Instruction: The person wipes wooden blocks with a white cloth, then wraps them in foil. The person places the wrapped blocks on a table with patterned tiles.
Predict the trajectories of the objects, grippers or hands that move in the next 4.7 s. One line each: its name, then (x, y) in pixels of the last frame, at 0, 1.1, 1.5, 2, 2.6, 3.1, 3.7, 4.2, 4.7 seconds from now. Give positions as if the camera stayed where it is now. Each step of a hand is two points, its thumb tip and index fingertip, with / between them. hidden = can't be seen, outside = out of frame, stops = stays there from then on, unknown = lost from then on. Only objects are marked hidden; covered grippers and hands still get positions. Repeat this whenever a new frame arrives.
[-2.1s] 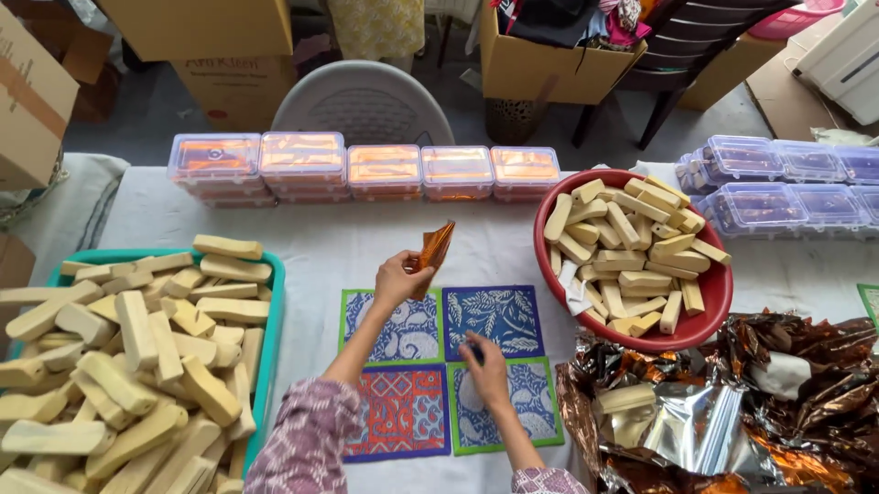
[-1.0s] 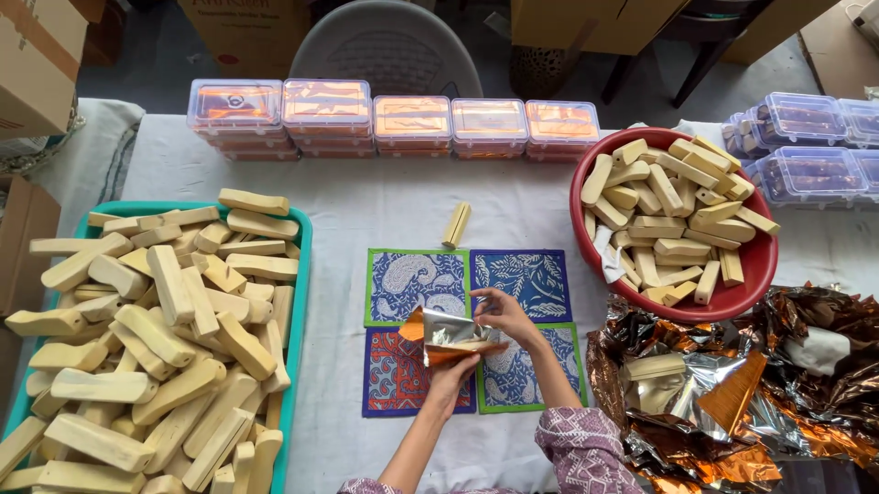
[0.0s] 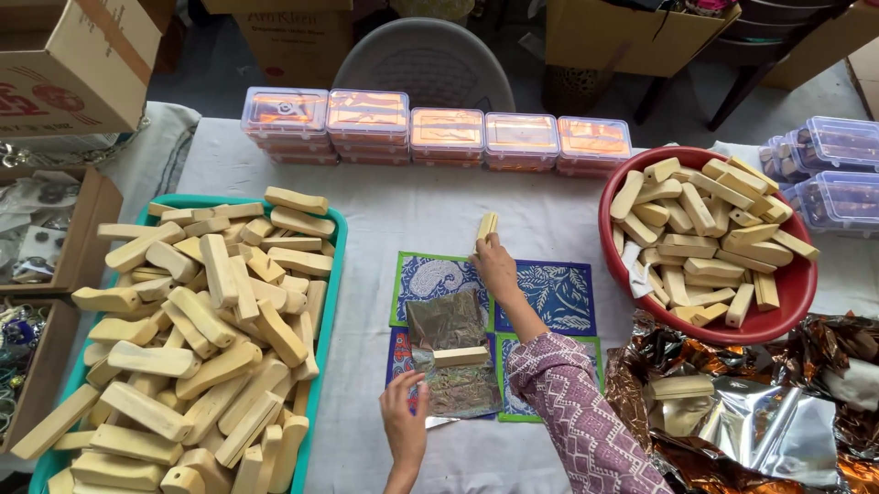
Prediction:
pale wooden block: (486, 229) (469, 283) (467, 349) (458, 366) (456, 372) (461, 384) (463, 387) (471, 386) (470, 380)
pale wooden block: (460, 357) (453, 341) (457, 363) (456, 373) (456, 378) (461, 387) (466, 390) (472, 388) hidden
left hand: (422, 385)/(416, 376) (450, 355)/(436, 327) (453, 375)/(436, 344) (443, 386)/(431, 355) (448, 388)/(436, 362) (452, 397)/(444, 367) (468, 428)/(463, 414) (468, 404)/(461, 396) (458, 390)/(454, 378)
right hand: (472, 259)/(477, 247) (485, 301)/(482, 280) (488, 351)/(477, 338) (482, 358)/(467, 349) (473, 383)/(464, 357) (475, 391)/(468, 364) (478, 402)/(472, 372) (471, 403)/(471, 370) (475, 390)/(471, 366)

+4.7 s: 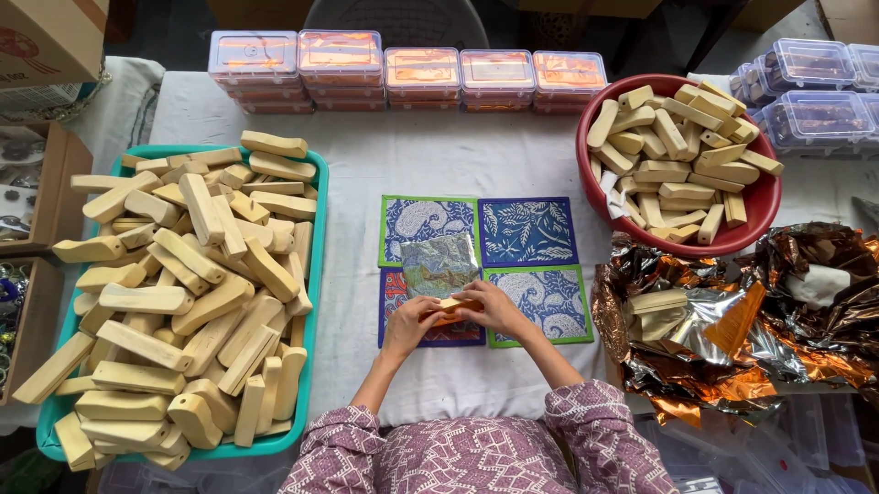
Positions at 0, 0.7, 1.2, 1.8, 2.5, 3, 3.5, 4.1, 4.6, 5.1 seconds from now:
orange and silver foil sheet: (441, 279) (441, 274) (441, 268) (440, 269) (438, 263) (437, 259) (444, 254) (455, 260) (456, 268) (464, 276)
left hand: (443, 316)/(438, 306) (450, 320)/(449, 297) (449, 298)/(443, 281) (441, 302)/(434, 274) (434, 286)/(424, 261) (430, 258)/(422, 243) (437, 271)/(436, 239) (460, 274)/(457, 265) (461, 283)/(465, 272) (467, 293)/(458, 271)
right hand: (459, 315)/(454, 294) (451, 307)/(452, 290) (459, 303)/(455, 282) (457, 290)/(449, 270) (450, 283)/(449, 255) (446, 258)/(446, 237) (452, 242)/(455, 237) (469, 262)/(465, 256) (472, 269)/(465, 263) (481, 275)/(474, 270)

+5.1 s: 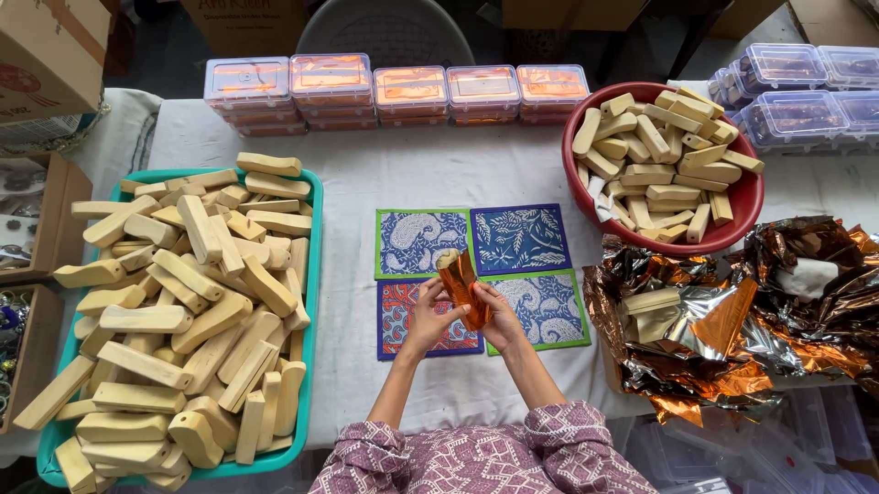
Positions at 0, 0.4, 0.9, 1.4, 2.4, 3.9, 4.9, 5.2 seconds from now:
orange and silver foil sheet: (463, 288) (464, 303) (465, 313) (461, 294) (469, 225) (451, 156) stops
white cloth: (600, 199) (600, 199) (600, 199) (600, 199) (600, 199) (600, 199) (518, 233) (466, 290)
left hand: (466, 305)/(456, 283) (442, 291)/(430, 277) (458, 328)/(460, 295) (461, 310)/(446, 277) (451, 231)/(467, 217) (451, 192)/(438, 159) (455, 299)/(450, 281) (453, 287)/(458, 285)
right hand: (480, 287)/(472, 282) (474, 297)/(471, 293) (468, 306)/(473, 289) (466, 314)/(464, 274) (473, 228)/(468, 214) (455, 186)/(467, 151) (531, 237)/(535, 219) (497, 287)/(496, 262)

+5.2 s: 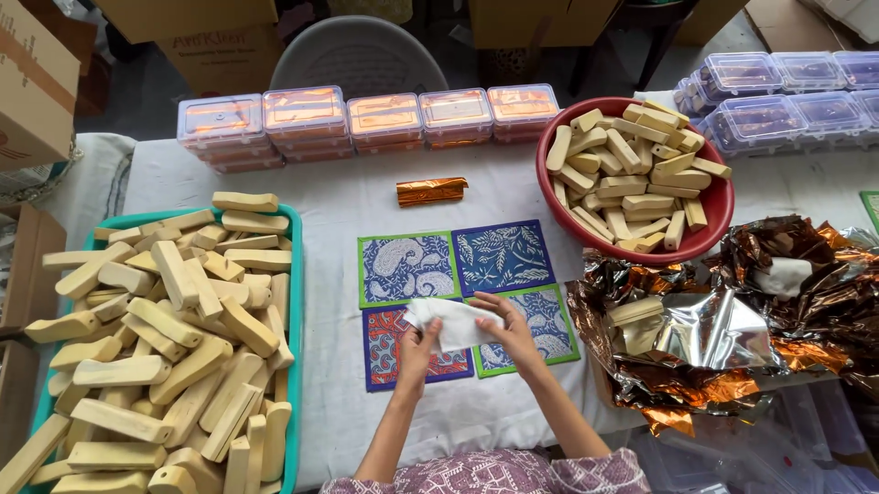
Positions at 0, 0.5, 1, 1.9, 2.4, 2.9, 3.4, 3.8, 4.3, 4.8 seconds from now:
white cloth: (449, 324) (443, 324) (467, 318) (491, 320) (501, 326) (421, 320) (399, 327) (403, 321) (393, 338) (406, 333)
left hand: (437, 321)/(442, 318) (432, 325)/(447, 333) (450, 323)/(446, 314) (463, 316)/(466, 320) (451, 334)/(475, 324) (413, 320)/(414, 308) (390, 328)/(382, 319) (397, 321)/(390, 314) (386, 338)/(381, 332) (398, 333)/(392, 325)
right hand: (478, 321)/(476, 295) (463, 352)/(461, 336) (514, 297)/(507, 298) (506, 326)/(509, 309) (526, 324)/(525, 302) (597, 284)/(595, 243) (637, 167)/(667, 130) (585, 243)/(574, 224) (607, 154)/(617, 136) (624, 215)/(620, 206)

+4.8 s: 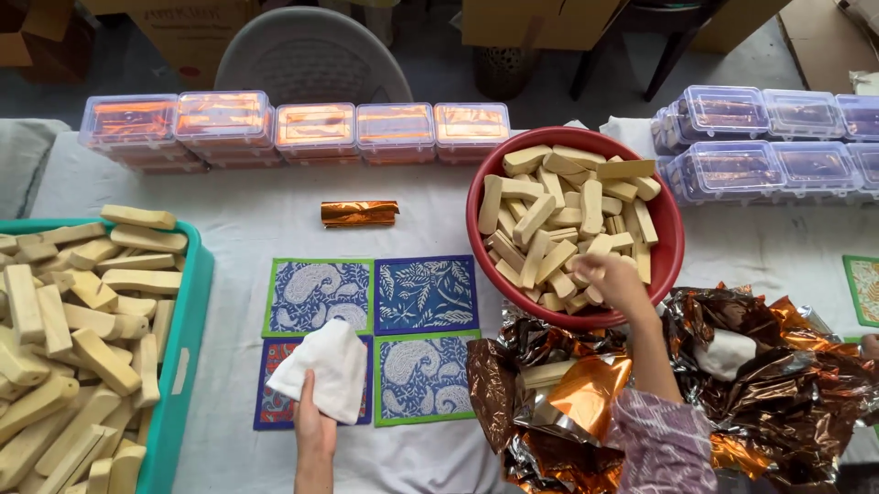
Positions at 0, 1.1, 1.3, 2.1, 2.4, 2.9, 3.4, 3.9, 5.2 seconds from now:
orange and silver foil sheet: (358, 213) (358, 213) (358, 213) (358, 213) (358, 213) (375, 213) (380, 217) (362, 223) (362, 223)
white cloth: (323, 370) (305, 402) (297, 407) (285, 415) (292, 421) (289, 442) (295, 443) (300, 403) (294, 411)
left hand: (309, 372)/(311, 359) (292, 408)/(297, 392) (283, 412)/(290, 396) (273, 419)/(281, 402) (276, 428)/(281, 410) (272, 446)/(288, 434) (277, 448)/(288, 434) (284, 409)/(295, 394) (279, 419)/(290, 402)
right hand: (574, 271)/(574, 258) (508, 228)/(518, 198) (522, 221)/(542, 185) (539, 240)/(548, 215) (422, 221)/(428, 210) (398, 227)/(411, 214) (404, 232)/(406, 222) (517, 259)/(522, 250) (616, 231)/(625, 229)

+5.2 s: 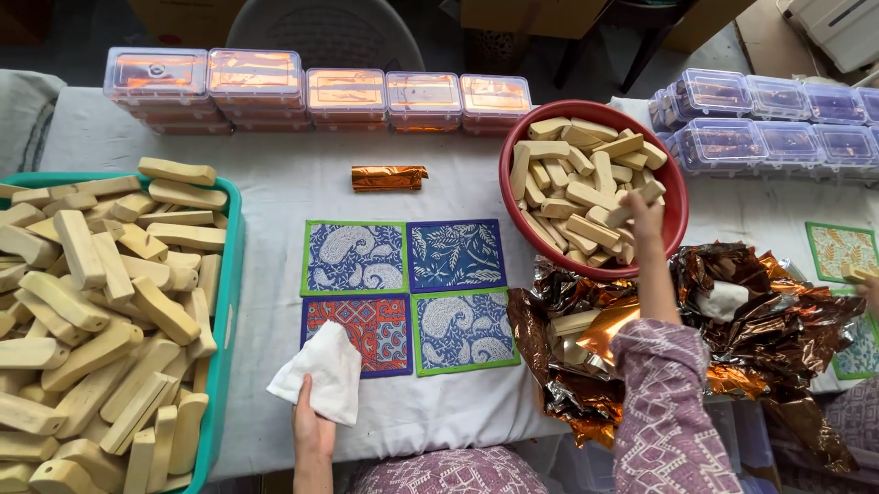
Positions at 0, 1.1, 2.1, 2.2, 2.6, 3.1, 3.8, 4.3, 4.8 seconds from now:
white cloth: (319, 372) (318, 357) (422, 319) (447, 317) (472, 318) (436, 303) (418, 321) (427, 294) (410, 323)
pale wooden block: hidden hidden hidden hidden (411, 293) (440, 331) (400, 314) (430, 316) (386, 305)
left hand: (306, 379)/(312, 365) (302, 360)/(316, 346) (422, 350)/(421, 318) (402, 313)/(406, 296) (406, 299)/(397, 288) (429, 349)/(427, 336) (396, 327)/(392, 300) (425, 350)/(420, 327) (396, 325)/(338, 273)
right hand: (621, 196)/(626, 196) (574, 239)/(599, 227) (460, 311)/(435, 298) (479, 317)/(461, 298) (509, 322)/(493, 299) (458, 297)/(442, 289) (424, 303)/(415, 303) (454, 288)/(447, 280) (417, 301)/(411, 296)

